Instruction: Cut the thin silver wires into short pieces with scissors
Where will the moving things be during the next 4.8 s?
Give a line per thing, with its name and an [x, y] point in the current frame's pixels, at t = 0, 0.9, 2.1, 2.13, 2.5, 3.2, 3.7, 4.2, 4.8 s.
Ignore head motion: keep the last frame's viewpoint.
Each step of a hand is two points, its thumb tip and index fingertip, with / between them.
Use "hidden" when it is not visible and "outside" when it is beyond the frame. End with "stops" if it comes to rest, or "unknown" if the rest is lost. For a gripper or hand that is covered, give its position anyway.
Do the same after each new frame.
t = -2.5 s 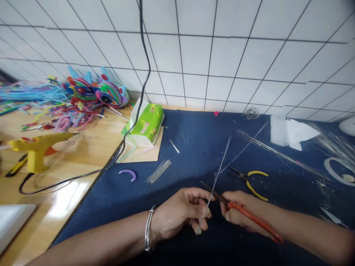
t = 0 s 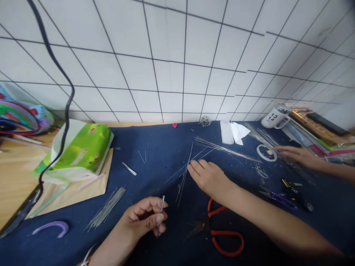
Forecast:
bunch of long silver wires: [186, 171] [183, 176] [201, 159] [201, 157] [233, 120] [227, 133] [215, 128] [164, 158] [163, 161]
bunch of short silver wire pieces: [161, 214] [157, 209] [158, 222] [157, 221] [149, 202] [148, 197] [149, 196] [147, 199] [151, 199]
left hand: [166, 214]/[168, 206] [161, 210]/[163, 204] [161, 228]/[163, 224] [160, 226]/[162, 223] [152, 201]/[156, 194] [148, 198]/[147, 196] [151, 196]/[151, 196] [149, 200]/[150, 201] [151, 200]/[152, 200]
right hand: [200, 174]/[191, 170] [187, 179]/[180, 175] [173, 196]/[169, 200] [177, 191]/[172, 194] [201, 152]/[199, 155] [201, 150]/[200, 154] [196, 155]/[194, 158] [152, 197]/[147, 197] [152, 194]/[152, 196]

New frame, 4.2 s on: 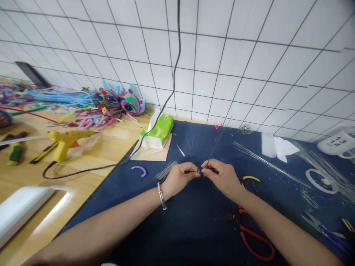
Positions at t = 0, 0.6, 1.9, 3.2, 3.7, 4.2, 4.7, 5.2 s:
red-handled scissors: [246, 224] [246, 224] [246, 224] [254, 227] [239, 214] [237, 210] [236, 213] [232, 205]
bunch of long silver wires: [214, 148] [210, 151] [209, 153] [221, 158] [226, 163] [225, 166] [224, 171] [219, 174]
bunch of short silver wire pieces: [198, 173] [200, 174] [200, 175] [204, 196] [205, 199] [204, 201] [205, 206] [203, 202]
left hand: [199, 174]/[199, 175] [201, 174]/[200, 176] [201, 176]/[203, 179] [210, 196]/[211, 194] [211, 202]/[215, 195] [210, 204]/[217, 195] [210, 208]/[217, 199] [207, 202]/[214, 195]
right hand: [206, 170]/[202, 170] [203, 170]/[202, 172] [210, 174]/[208, 170] [252, 238]/[241, 213] [229, 211]/[226, 208] [226, 206]/[222, 205] [228, 210]/[220, 211] [231, 215]/[219, 207]

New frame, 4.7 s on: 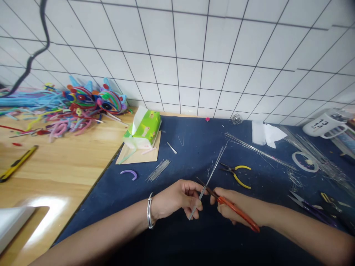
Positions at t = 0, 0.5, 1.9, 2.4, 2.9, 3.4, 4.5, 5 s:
red-handled scissors: [229, 205] [224, 196] [224, 194] [224, 194] [225, 198] [227, 197] hidden hidden
bunch of long silver wires: [216, 164] [212, 168] stops
bunch of short silver wire pieces: [197, 203] [196, 199] [198, 196] [198, 197] [197, 198] [198, 199] [185, 175] [162, 166]
left hand: [203, 205]/[209, 194] [200, 198]/[207, 190] [203, 195]/[208, 189] [204, 196]/[208, 189] [203, 198]/[208, 191] [203, 199]/[209, 193] [182, 180]/[190, 177] [159, 165]/[162, 166]
right hand: [220, 204]/[213, 205] [223, 207]/[212, 201] [214, 200]/[213, 198] [212, 195]/[213, 197] [215, 200]/[216, 202] [213, 195]/[215, 201] unknown

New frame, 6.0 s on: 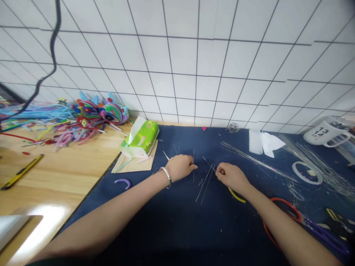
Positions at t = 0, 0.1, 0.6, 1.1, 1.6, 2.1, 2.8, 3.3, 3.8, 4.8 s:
bunch of long silver wires: [205, 183] [205, 183] [205, 183] [205, 183] [210, 180] [206, 174] [205, 178] [207, 179] [207, 178] [216, 174]
left hand: [196, 167]/[190, 169] [198, 167]/[193, 167] [197, 168]/[195, 171] [201, 185]/[200, 188] [204, 191]/[205, 186] [206, 181]/[209, 178] [199, 166]/[200, 167] [192, 162]/[192, 164] [191, 162]/[191, 166] [206, 188]/[208, 190]
right hand: [219, 173]/[220, 175] [219, 174]/[220, 175] [222, 176]/[220, 174] [221, 183]/[220, 179] [218, 195]/[215, 191] [212, 187]/[212, 182] [210, 184]/[209, 185] [210, 184]/[209, 185] [210, 184]/[208, 186] [211, 178]/[210, 181]

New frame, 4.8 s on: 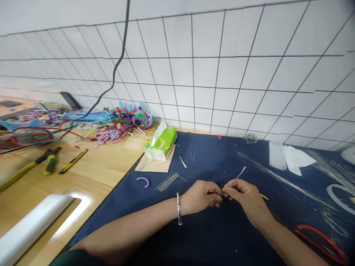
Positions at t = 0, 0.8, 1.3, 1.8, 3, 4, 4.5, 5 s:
bunch of long silver wires: [232, 185] [226, 186] [225, 187] [224, 185] [217, 190] [200, 177] [189, 171] [195, 169]
single short silver wire: hidden hidden [186, 167] [214, 197] [204, 178] [198, 182] hidden hidden
left hand: [221, 198]/[223, 200] [186, 175]/[185, 177] [188, 162]/[187, 159] [216, 198]/[214, 189] [202, 183]/[203, 185] [197, 182]/[199, 180] [163, 182]/[160, 182] [160, 178]/[159, 181]
right hand: [227, 188]/[226, 191] [225, 186]/[224, 189] [224, 187]/[223, 189] [220, 193]/[218, 193] [221, 192]/[216, 191] [201, 178]/[199, 180] [189, 174]/[191, 177] [193, 171]/[194, 172]

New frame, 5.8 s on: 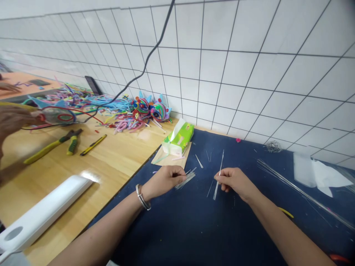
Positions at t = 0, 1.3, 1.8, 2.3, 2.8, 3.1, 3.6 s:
bunch of long silver wires: [219, 175] [218, 171] [225, 186] [229, 183] [231, 182] stops
single short silver wire: [189, 172] [206, 185] [219, 190] [220, 192] [213, 186] [214, 189] [219, 188]
left hand: [186, 177]/[184, 182] [205, 190]/[210, 188] [223, 196]/[221, 199] [222, 198]/[221, 195] [214, 192]/[208, 189] [213, 191]/[210, 190] [216, 190]/[220, 190]
right hand: [217, 177]/[218, 182] [215, 180]/[213, 183] [225, 190]/[222, 192] [225, 193]/[221, 192] [226, 191]/[223, 193] [226, 191]/[223, 193] [226, 190]/[223, 190]

